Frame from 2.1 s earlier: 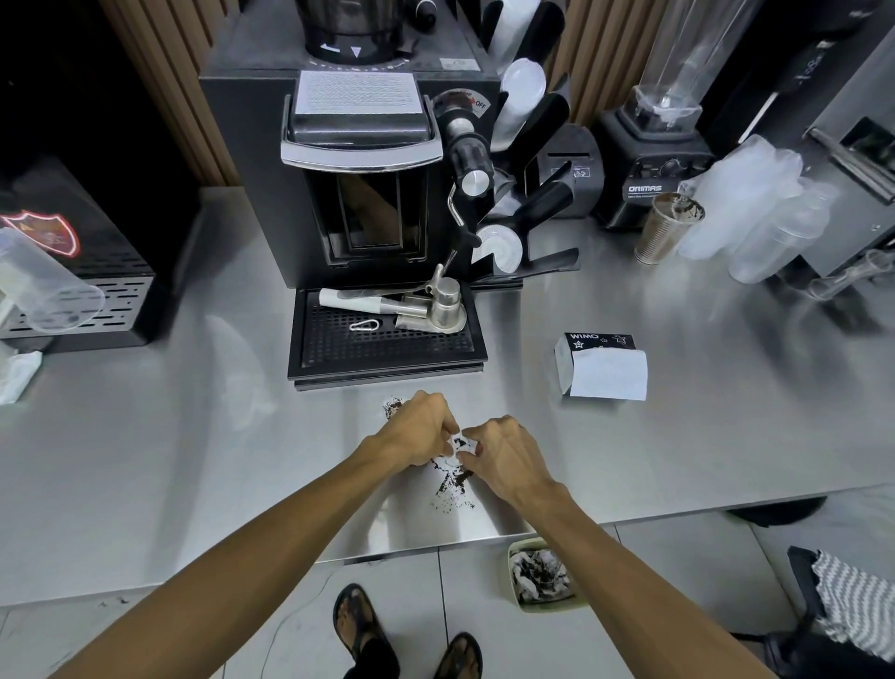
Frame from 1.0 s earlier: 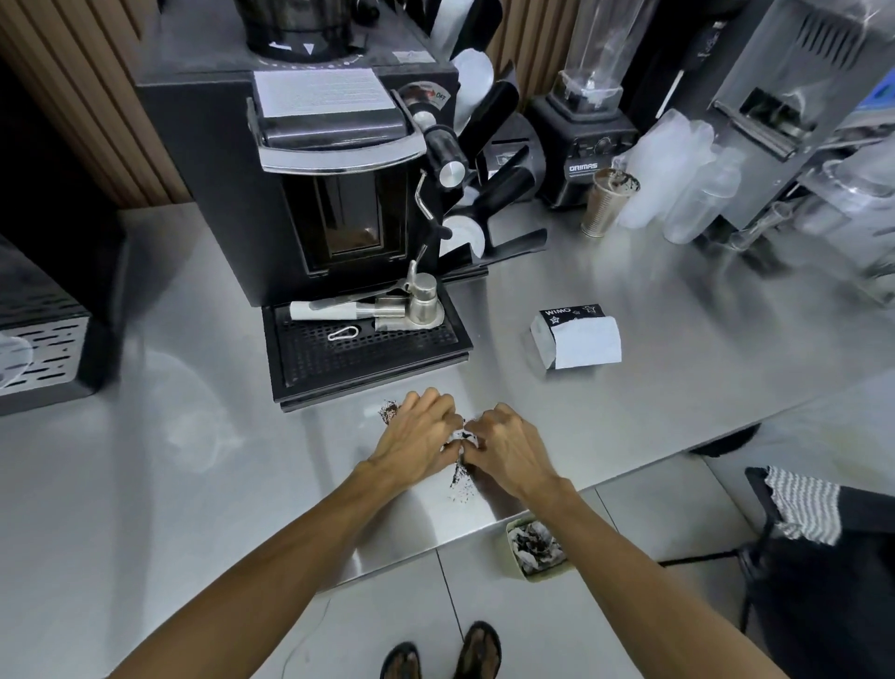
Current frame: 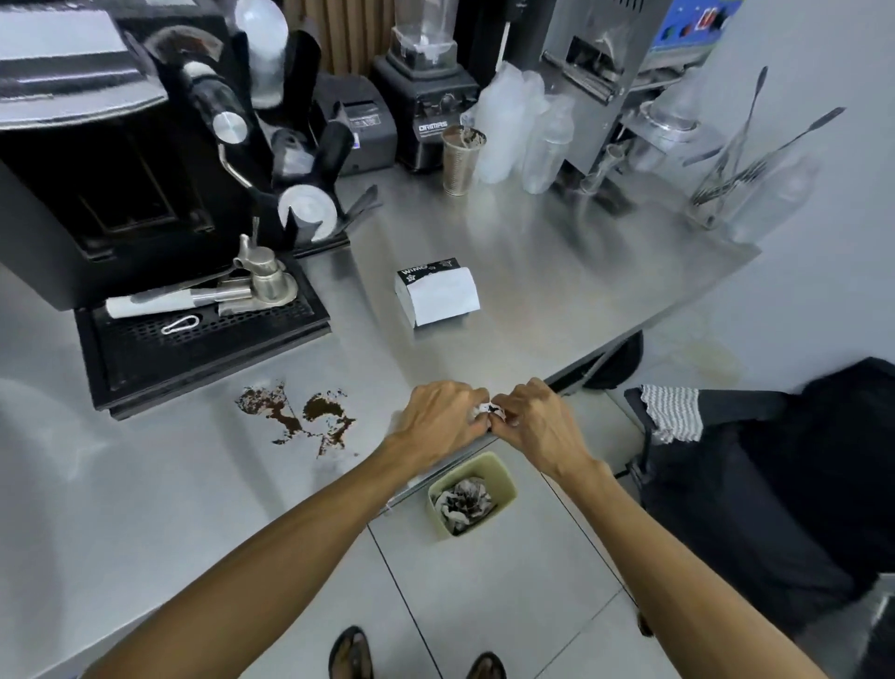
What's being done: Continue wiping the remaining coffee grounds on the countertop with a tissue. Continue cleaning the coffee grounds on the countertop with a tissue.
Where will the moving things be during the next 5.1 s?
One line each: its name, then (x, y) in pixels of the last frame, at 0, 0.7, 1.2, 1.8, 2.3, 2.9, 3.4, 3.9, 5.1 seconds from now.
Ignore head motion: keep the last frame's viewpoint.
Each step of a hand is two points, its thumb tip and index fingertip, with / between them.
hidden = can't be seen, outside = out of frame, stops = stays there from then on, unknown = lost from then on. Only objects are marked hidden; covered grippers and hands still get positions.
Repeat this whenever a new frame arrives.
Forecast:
white tissue: (488, 410) (517, 466) (477, 499) hidden hidden hidden hidden hidden hidden
white tissue: (443, 295) (443, 295) (443, 295) (443, 295) (443, 295) (443, 295) (426, 279) (399, 228) (276, 457)
black patterned tissue pack: (435, 293) (435, 293) (435, 293) (435, 293) (435, 293) (435, 293) (429, 301) (426, 310) (424, 314)
left hand: (487, 408)/(482, 401) (512, 465)/(505, 455) (468, 493)/(465, 496) (503, 464)/(498, 470) (556, 414)/(552, 414) (431, 336)/(396, 263) (418, 332)/(400, 268) (430, 326)/(387, 271) (239, 461)/(249, 458)
right hand: (488, 417)/(501, 416) (508, 475)/(512, 463) (493, 488)/(485, 483) (514, 473)/(513, 476) (565, 408)/(562, 406) (441, 327)/(449, 283) (441, 269)/(436, 262) (432, 197)/(431, 193) (309, 453)/(300, 445)

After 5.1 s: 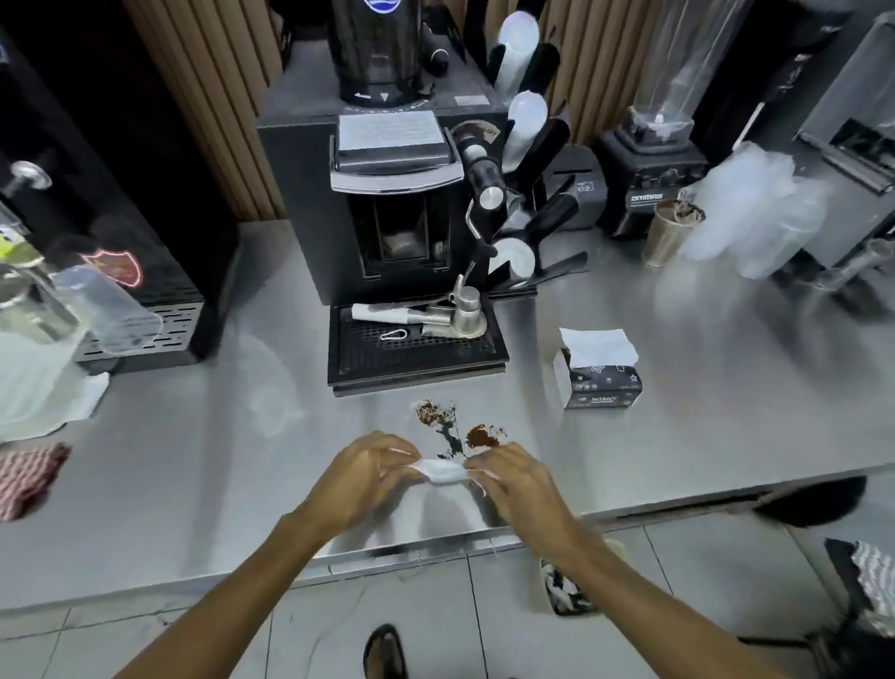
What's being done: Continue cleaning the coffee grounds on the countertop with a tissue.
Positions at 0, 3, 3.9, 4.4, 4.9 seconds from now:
white tissue: (442, 470) (474, 455) (421, 453) (430, 419) (479, 440)
left hand: (420, 464)/(424, 463) (437, 490)/(444, 473) (407, 449)/(396, 451) (426, 424)/(436, 399) (468, 425)/(479, 389)
right hand: (470, 478)/(465, 467) (507, 450)/(498, 449) (445, 485)/(438, 468) (435, 476)/(431, 454) (501, 453)/(509, 439)

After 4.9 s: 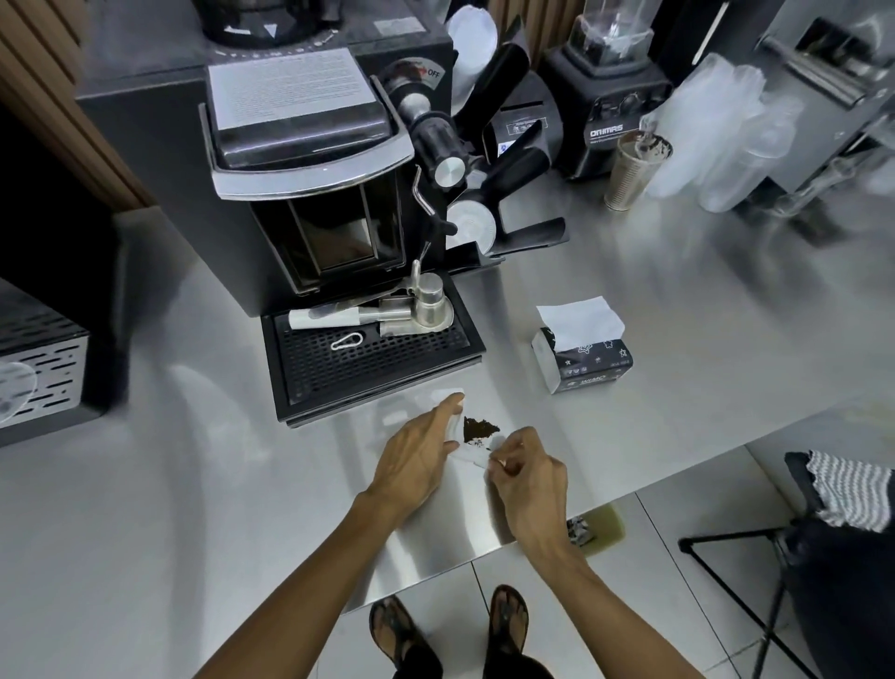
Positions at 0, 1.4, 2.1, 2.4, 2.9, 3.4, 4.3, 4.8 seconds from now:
white tissue: (467, 447) (472, 427) (470, 424) (469, 423) (469, 422) (468, 422) (524, 424) (651, 481)
left hand: (454, 437)/(459, 395) (468, 433)/(474, 411) (443, 429)/(465, 410) (454, 427)/(461, 405) (458, 427)/(456, 396) (460, 426)/(455, 401) (515, 430)/(513, 407) (637, 478)/(641, 459)
right hand: (495, 463)/(504, 451) (506, 401)/(498, 406) (467, 437)/(477, 400) (468, 436)/(474, 399) (465, 438)/(472, 399) (465, 437)/(465, 394) (524, 435)/(525, 392) (643, 489)/(658, 449)

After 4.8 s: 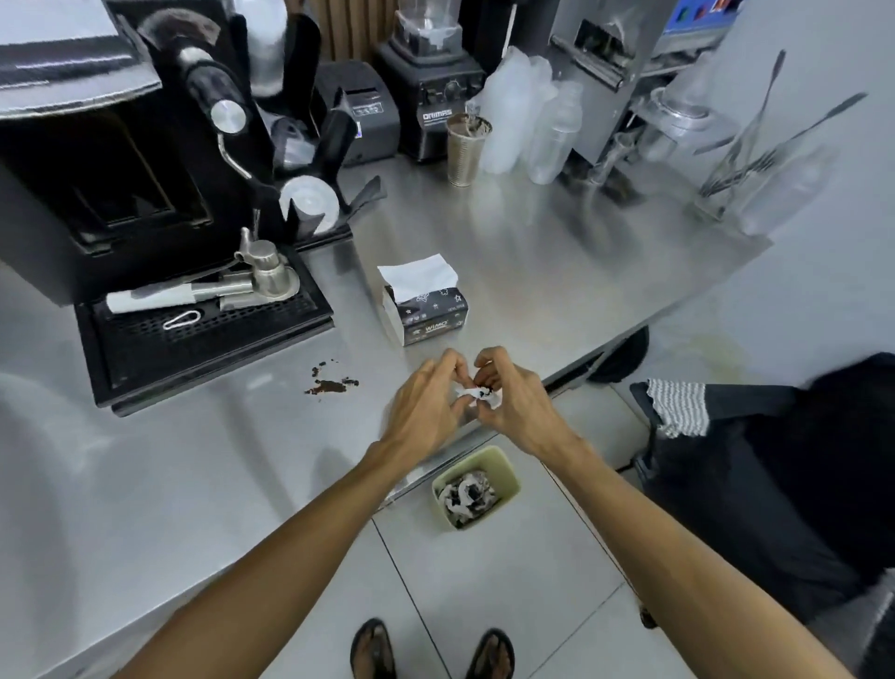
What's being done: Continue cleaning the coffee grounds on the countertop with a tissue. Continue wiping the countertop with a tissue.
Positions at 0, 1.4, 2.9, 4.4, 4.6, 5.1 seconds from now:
white tissue: (478, 396) (478, 490) hidden hidden hidden hidden
white tissue: (418, 276) (418, 276) (418, 276) (404, 261) (426, 213) (387, 214)
left hand: (469, 399)/(465, 378) (465, 484)/(469, 484) (480, 380)/(476, 377) (420, 329)/(393, 298) (428, 326)/(394, 294) (419, 321)/(364, 237)
right hand: (474, 406)/(479, 366) (491, 484)/(483, 478) (512, 382)/(517, 381) (405, 218)/(407, 237) (415, 197)/(417, 211) (394, 157)/(394, 172)

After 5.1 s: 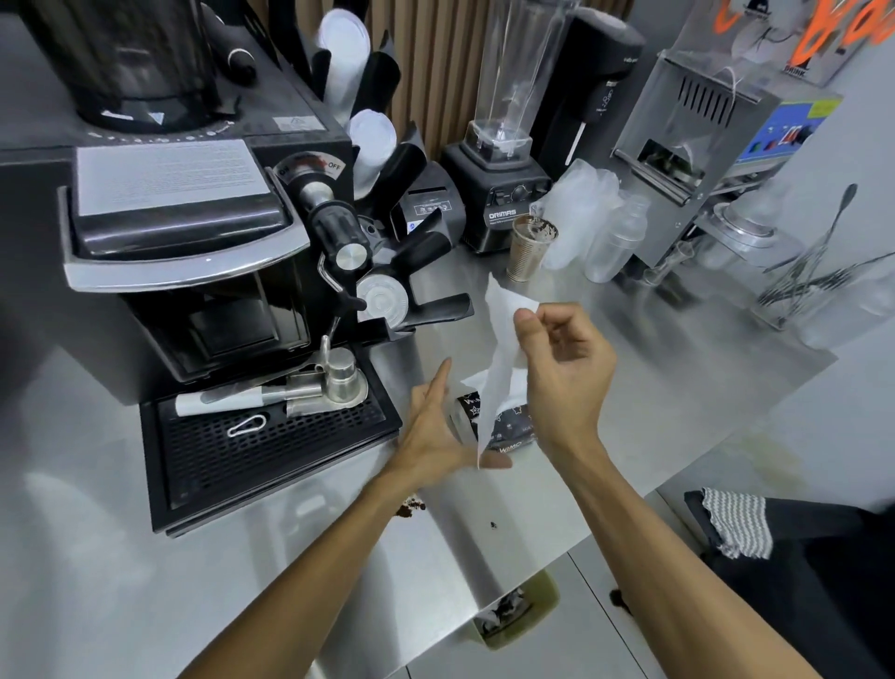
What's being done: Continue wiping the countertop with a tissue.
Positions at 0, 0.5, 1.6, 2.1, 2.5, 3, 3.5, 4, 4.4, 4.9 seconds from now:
white tissue: (501, 357) (397, 475) (409, 540) (371, 498) (358, 462) (401, 449) (503, 482) (456, 488) (444, 466) (434, 473)
left hand: (516, 463)/(451, 356) (378, 491)/(377, 444) (349, 533)/(365, 524) (351, 504)/(339, 475) (320, 458)/(326, 437) (359, 456)/(383, 444) (451, 478)/(464, 482) (447, 461)/(453, 462) (422, 444)/(423, 450) (414, 451)/(415, 461)
right hand: (525, 311)/(526, 328) (447, 419)/(436, 425) (458, 512)/(450, 475) (419, 478)/(414, 463) (409, 433)/(404, 428) (449, 445)/(445, 438) (544, 526)/(540, 494) (471, 558)/(477, 537) (478, 508)/(472, 490) (474, 501)/(462, 488)

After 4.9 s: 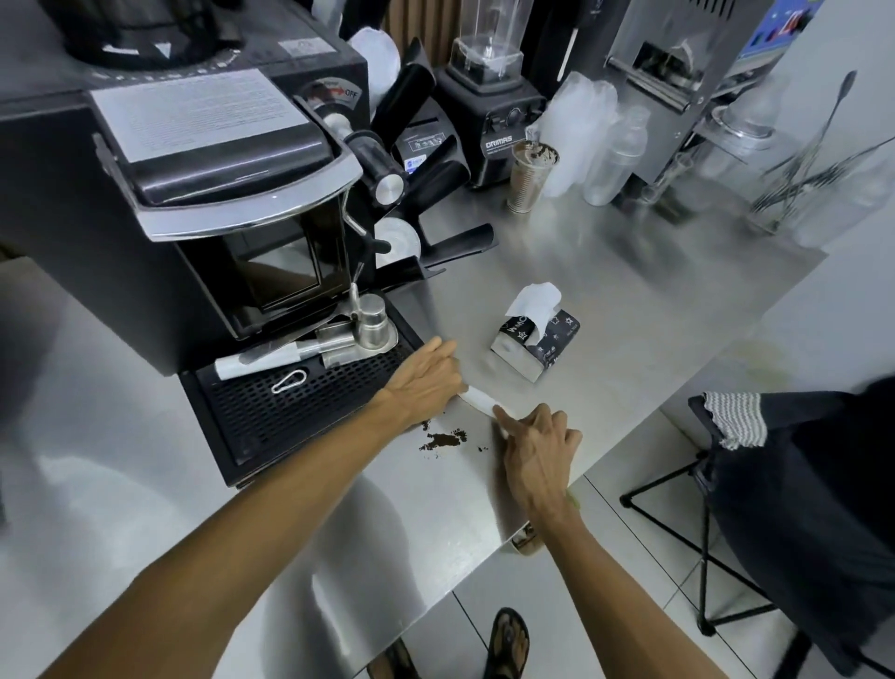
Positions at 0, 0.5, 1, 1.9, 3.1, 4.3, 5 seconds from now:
white tissue: (480, 400) (457, 421) (437, 432) (435, 425) (431, 444) stops
left hand: (453, 385)/(454, 395) (428, 410)/(425, 412) (390, 433)/(402, 441) (395, 433)/(424, 402) (423, 461)/(413, 451) (420, 451)/(423, 413) (424, 451)/(430, 419)
right hand: (520, 421)/(503, 412) (481, 467)/(475, 452) (457, 449)/(454, 441) (451, 434)/(449, 423) (437, 466)/(439, 439) (439, 456)/(434, 446) (435, 450)/(434, 451)

